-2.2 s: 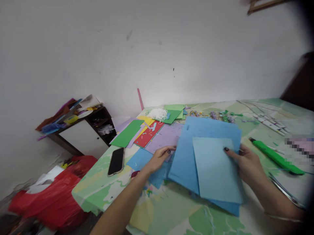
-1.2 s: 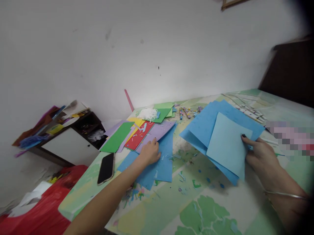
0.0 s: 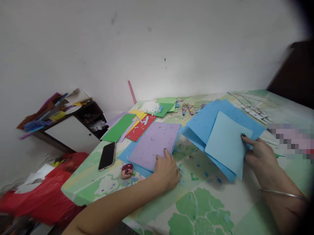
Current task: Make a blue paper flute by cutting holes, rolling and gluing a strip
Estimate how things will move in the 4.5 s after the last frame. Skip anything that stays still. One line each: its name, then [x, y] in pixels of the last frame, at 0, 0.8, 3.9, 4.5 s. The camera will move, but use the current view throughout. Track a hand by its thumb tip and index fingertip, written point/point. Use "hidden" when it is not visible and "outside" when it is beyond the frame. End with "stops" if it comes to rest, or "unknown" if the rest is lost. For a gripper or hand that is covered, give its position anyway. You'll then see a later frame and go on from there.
stack of blue paper sheets: [223, 137] [221, 138] [170, 156] [176, 130]
left hand: [175, 169]/[172, 159] [151, 158]/[155, 154] [155, 141]/[149, 137] [163, 146]/[160, 136]
right hand: [239, 136]/[246, 131] [238, 136]/[245, 132] [187, 144]/[202, 126] [190, 143]/[195, 132]

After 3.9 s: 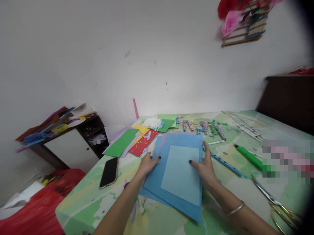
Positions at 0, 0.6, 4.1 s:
stack of blue paper sheets: [177, 172] [183, 146] [172, 123]
green and lilac paper sheets: [121, 142] [121, 142] [155, 158]
multicolored paper stack with yellow cover: [143, 140] [143, 140] [170, 160]
left hand: [160, 157]/[153, 152] [169, 161]/[165, 152] [140, 163]/[138, 161]
right hand: [191, 160]/[204, 142] [194, 159]/[198, 148] [171, 167]/[173, 163]

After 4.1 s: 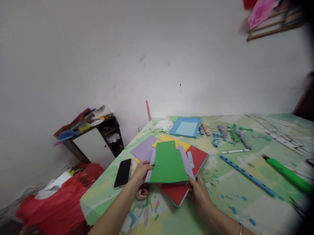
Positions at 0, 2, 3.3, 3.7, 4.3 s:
green and lilac paper sheets: [168, 163] [134, 152] [134, 157] stops
multicolored paper stack with yellow cover: [184, 166] [189, 166] [171, 158] [189, 169] [190, 178]
lilac paper strip: hidden [176, 167] [167, 166] [181, 169] [175, 175]
light blue paper scraps: [190, 160] [210, 156] [185, 150] [207, 156] [213, 163]
left hand: [153, 166]/[151, 164] [132, 136]/[132, 134] [152, 145]/[154, 144] [160, 150]/[160, 149] [173, 156]/[169, 159]
right hand: [185, 174]/[187, 170] [221, 182]/[216, 165] [177, 164]/[180, 155] [205, 176]/[205, 164] [201, 177]/[203, 167]

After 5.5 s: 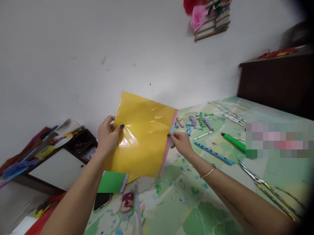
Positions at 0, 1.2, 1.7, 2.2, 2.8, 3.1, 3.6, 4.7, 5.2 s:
multicolored paper stack with yellow cover: [141, 136] hidden [119, 170] [134, 161] [133, 158] [132, 158] [132, 155] stops
light blue paper scraps: [171, 136] [180, 155] [181, 154] [179, 153] [185, 156] stops
right hand: [168, 134]/[168, 137] [181, 163]/[177, 160] [181, 164]/[176, 161] [182, 160]/[178, 157] [160, 164]/[156, 156] [155, 159]/[153, 154] [150, 160]/[148, 156] [143, 164]/[141, 162] [142, 162]/[140, 162]

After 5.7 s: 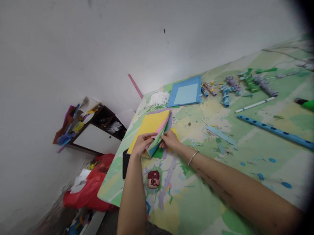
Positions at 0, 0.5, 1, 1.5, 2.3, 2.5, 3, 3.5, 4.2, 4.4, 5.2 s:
left hand: [155, 140]/[157, 135] [152, 141]/[155, 134] [156, 142]/[161, 139] [156, 142]/[160, 139] [159, 142]/[165, 137] [162, 142]/[166, 136] [159, 140]/[160, 134] [161, 140]/[160, 135] [161, 140]/[161, 135] [161, 140]/[161, 135] [165, 141]/[165, 134]
right hand: [160, 137]/[160, 139] [159, 136]/[160, 139] [164, 139]/[164, 136] [163, 138]/[164, 142] [167, 137]/[165, 138] [166, 135]/[166, 137] [167, 138]/[164, 137] [166, 138]/[168, 135] [168, 139]/[167, 136] [168, 139]/[166, 139] [172, 136]/[172, 129]

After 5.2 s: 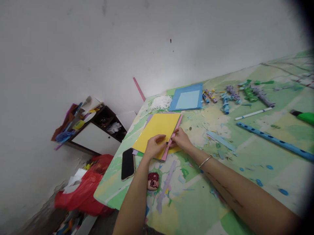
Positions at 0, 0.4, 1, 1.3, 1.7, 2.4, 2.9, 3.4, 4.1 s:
left hand: [166, 144]/[166, 137] [167, 146]/[167, 137] [163, 140]/[163, 146] [162, 140]/[165, 136] [168, 143]/[168, 140] [162, 142]/[165, 137] [164, 143]/[169, 140] stops
right hand: [173, 139]/[173, 133] [175, 139]/[174, 133] [172, 137]/[173, 132] [172, 137]/[176, 130] [172, 137]/[175, 131] [172, 134]/[171, 139] [177, 138]/[175, 137] [177, 139]/[175, 139] [170, 140]/[172, 147]

